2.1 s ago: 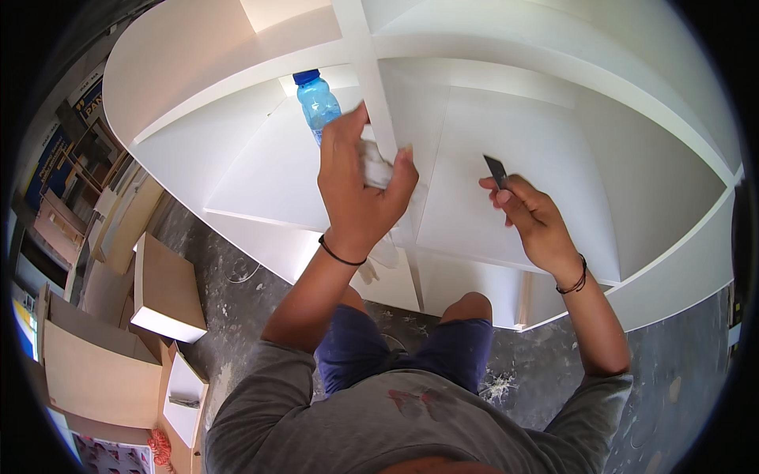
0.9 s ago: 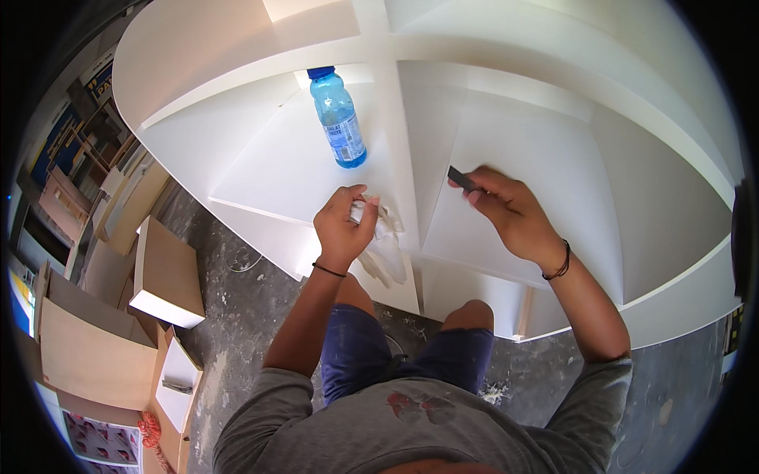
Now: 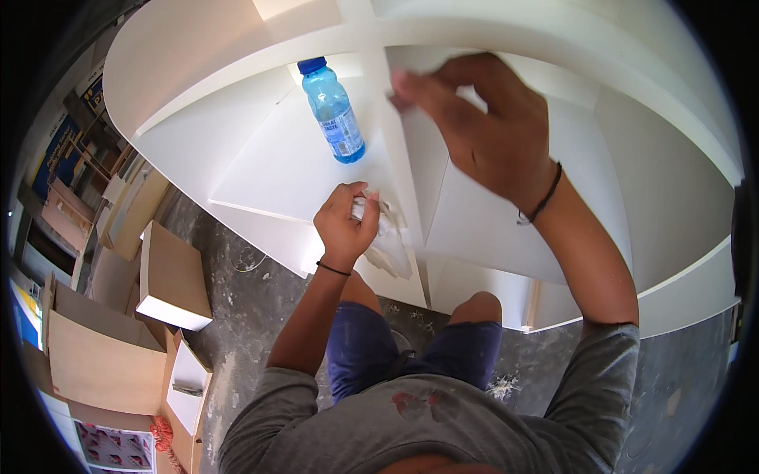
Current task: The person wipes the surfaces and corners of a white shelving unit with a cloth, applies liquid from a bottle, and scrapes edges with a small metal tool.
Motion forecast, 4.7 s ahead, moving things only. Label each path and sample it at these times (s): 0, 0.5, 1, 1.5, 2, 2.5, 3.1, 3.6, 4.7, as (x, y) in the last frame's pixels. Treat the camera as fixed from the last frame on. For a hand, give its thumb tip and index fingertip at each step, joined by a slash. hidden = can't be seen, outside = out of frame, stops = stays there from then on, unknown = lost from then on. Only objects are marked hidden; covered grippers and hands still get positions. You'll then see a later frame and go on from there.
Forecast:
small metal blade: (402, 102) (378, 82) (392, 154) (404, 185) (381, 125) (397, 185) (377, 44) (401, 57) (426, 59)
right hand: (424, 114)/(388, 98) (422, 103)/(384, 81) (419, 147)/(396, 131) (425, 172)/(406, 164) (419, 147)/(397, 134) (425, 176)/(407, 173) (414, 65)/(389, 40) (430, 70)/(406, 52) (445, 83)/(416, 67)

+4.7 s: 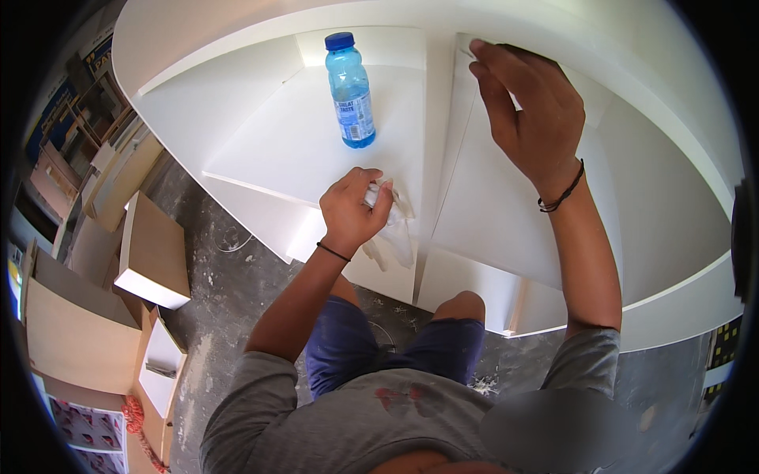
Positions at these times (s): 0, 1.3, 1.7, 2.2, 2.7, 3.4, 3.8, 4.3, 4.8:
small metal blade: (471, 55) (571, 181) (610, 265) (683, 324) (580, 292) hidden (717, 176) hidden hidden
white cloth rag: (391, 223) (462, 153) (432, 204) (431, 135) (415, 205) (412, 206) (408, 214) (416, 217) (417, 217)
left hand: (386, 184)/(378, 176) (488, 128)/(466, 78) (447, 169)/(433, 101) (452, 122)/(431, 38) (430, 195)/(403, 129) (425, 189)/(397, 143) (420, 196)/(401, 156) (426, 201)/(412, 158) (428, 202)/(414, 158)
right hand: (482, 80)/(462, 59) (577, 199)/(571, 177) (600, 277)/(608, 270) (673, 324)/(678, 312) (575, 294)/(577, 279) unknown

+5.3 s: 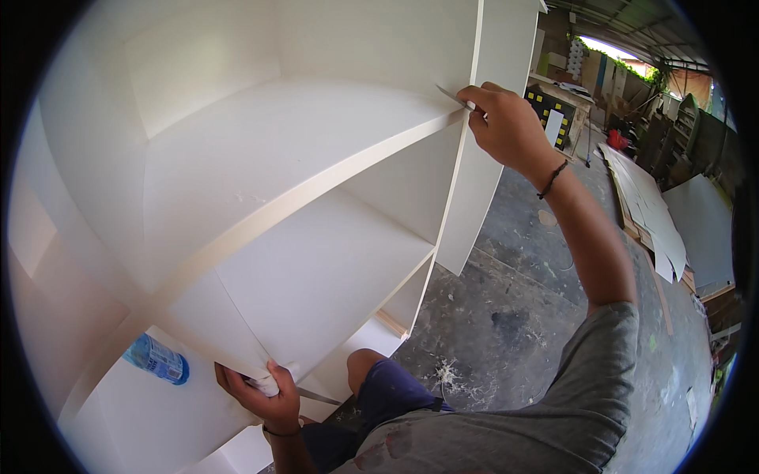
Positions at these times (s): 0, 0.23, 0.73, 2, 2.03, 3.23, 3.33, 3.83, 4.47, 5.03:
small metal blade: (457, 98) (369, 125) (327, 138) (418, 240) (425, 237) (427, 253) (424, 263) (443, 237) (457, 240) (414, 316)
white cloth rag: (269, 384) (260, 385) (264, 387) (271, 389) (273, 388) (267, 397) (269, 399) (270, 402) (266, 398) (271, 408)
left hand: (262, 368)/(224, 357) (258, 369)/(220, 359) (274, 366)/(224, 346) (264, 371)/(211, 352) (266, 370)/(213, 350) (253, 372)/(199, 361) (252, 372)/(199, 362) (248, 369)/(195, 361) (248, 371)/(194, 361) (232, 370)/(191, 367)
right hand: (477, 111)/(464, 98) (426, 123)/(403, 109) (382, 144)/(361, 131) (431, 258)/(417, 249) (438, 252)/(424, 243) (451, 265)/(431, 255) (447, 276)/(428, 267) (433, 260)/(442, 239) (442, 241)/(450, 230) (406, 365)/(405, 362)

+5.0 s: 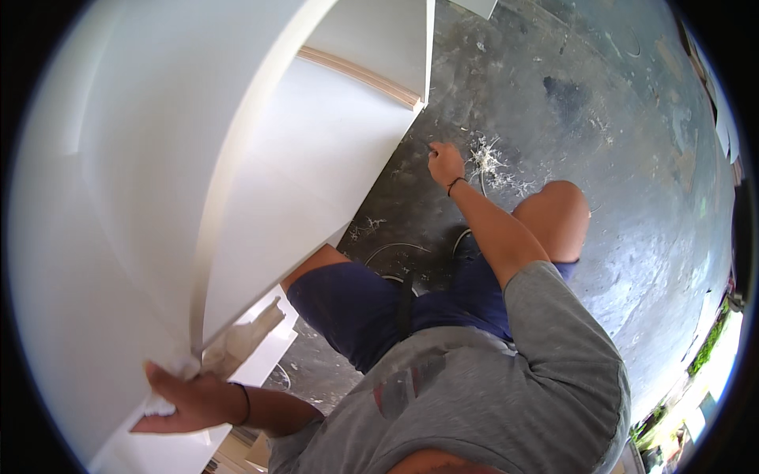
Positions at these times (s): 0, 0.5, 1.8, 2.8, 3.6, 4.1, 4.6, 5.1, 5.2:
small metal blade: (435, 80) (411, 129) (405, 138) (416, 119) (396, 151) (369, 189) (387, 163) (422, 115) (408, 125)
white cloth rag: (219, 353) (249, 335) (238, 347) (242, 345) (243, 339) (244, 338) (233, 349) (195, 347) (196, 365)
left hand: (139, 357)/(115, 382) (147, 376)/(140, 385) (137, 399)/(128, 385) (134, 392)/(118, 393) (133, 384)/(110, 401) (132, 369)/(105, 395) (149, 358)/(109, 376) (178, 331)/(119, 346) (174, 352)/(124, 365)
right hand: (435, 148)/(434, 144) (420, 142)/(408, 134) (424, 144)/(408, 131) (424, 141)/(412, 127) (414, 156)/(398, 142) (388, 192)/(371, 182) (375, 228)/(364, 218) (408, 139)/(430, 104) (396, 156)/(421, 110)

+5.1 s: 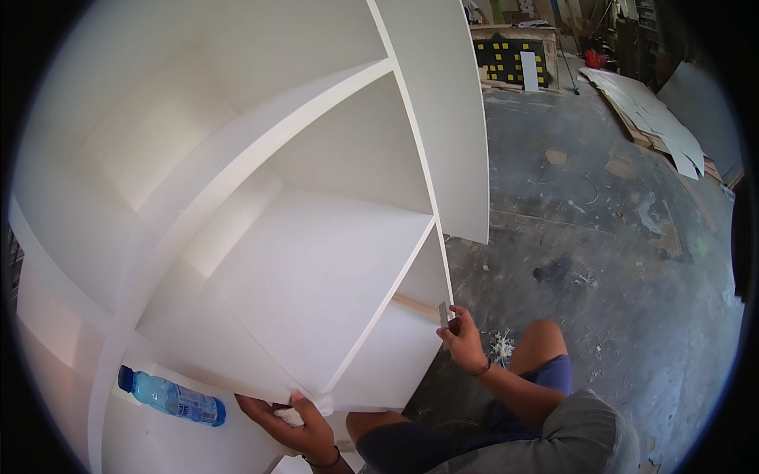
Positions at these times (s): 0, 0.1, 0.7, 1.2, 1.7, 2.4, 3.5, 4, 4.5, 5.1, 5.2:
small metal blade: (445, 318) (436, 321) (393, 384) (409, 382) (383, 371) (386, 355) (315, 335) (301, 347) (281, 359) (274, 364) (275, 362)
white cloth rag: (302, 411) (305, 414) (407, 422) (441, 407) (464, 98) (280, 110) (413, 118) (404, 177) (458, 295) (504, 253) (512, 245)
left hand: (292, 400)/(238, 387) (289, 405)/(244, 393) (400, 401)/(387, 381) (411, 387)/(416, 375) (380, 373)/(382, 364) (381, 360)/(384, 349) (299, 321)/(304, 320) (284, 334)/(289, 331) (265, 341)/(265, 339) (254, 348)/(258, 346) (255, 346)/(260, 344)
right hand: (438, 333)/(449, 311) (432, 338)/(443, 312) (409, 398)/(407, 362) (425, 418)/(408, 401) (447, 70)/(436, 53) (259, 140)/(265, 133) (387, 148)/(382, 141) (369, 128)/(368, 96) (453, 305)/(445, 299) (520, 249)/(512, 245) (526, 237)/(518, 232)

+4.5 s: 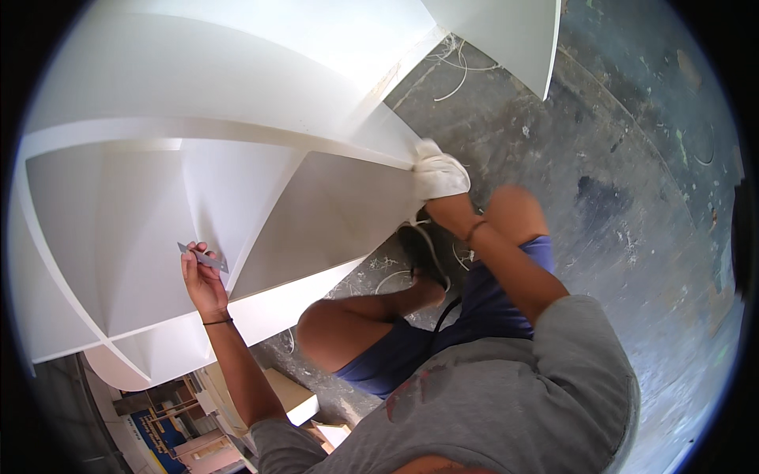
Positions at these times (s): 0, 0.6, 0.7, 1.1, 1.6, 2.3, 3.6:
small metal blade: (204, 258) (195, 270) (193, 270) (186, 165) hidden hidden hidden
white cloth rag: (438, 175) (519, 160) (532, 163) (497, 174) (445, 163) (436, 209) (443, 206)
left hand: (187, 251)/(193, 241) (177, 266)/(182, 258) (175, 267)/(181, 259) (193, 172)/(200, 168) (188, 188)/(198, 189) (198, 213)/(203, 203) (298, 198)/(298, 186)
right hand: (424, 187)/(416, 176) (547, 171)/(538, 156) (561, 166)/(554, 148) (454, 160)/(454, 150) (413, 179)/(413, 168) (450, 190)/(450, 179) (451, 188)/(452, 182)

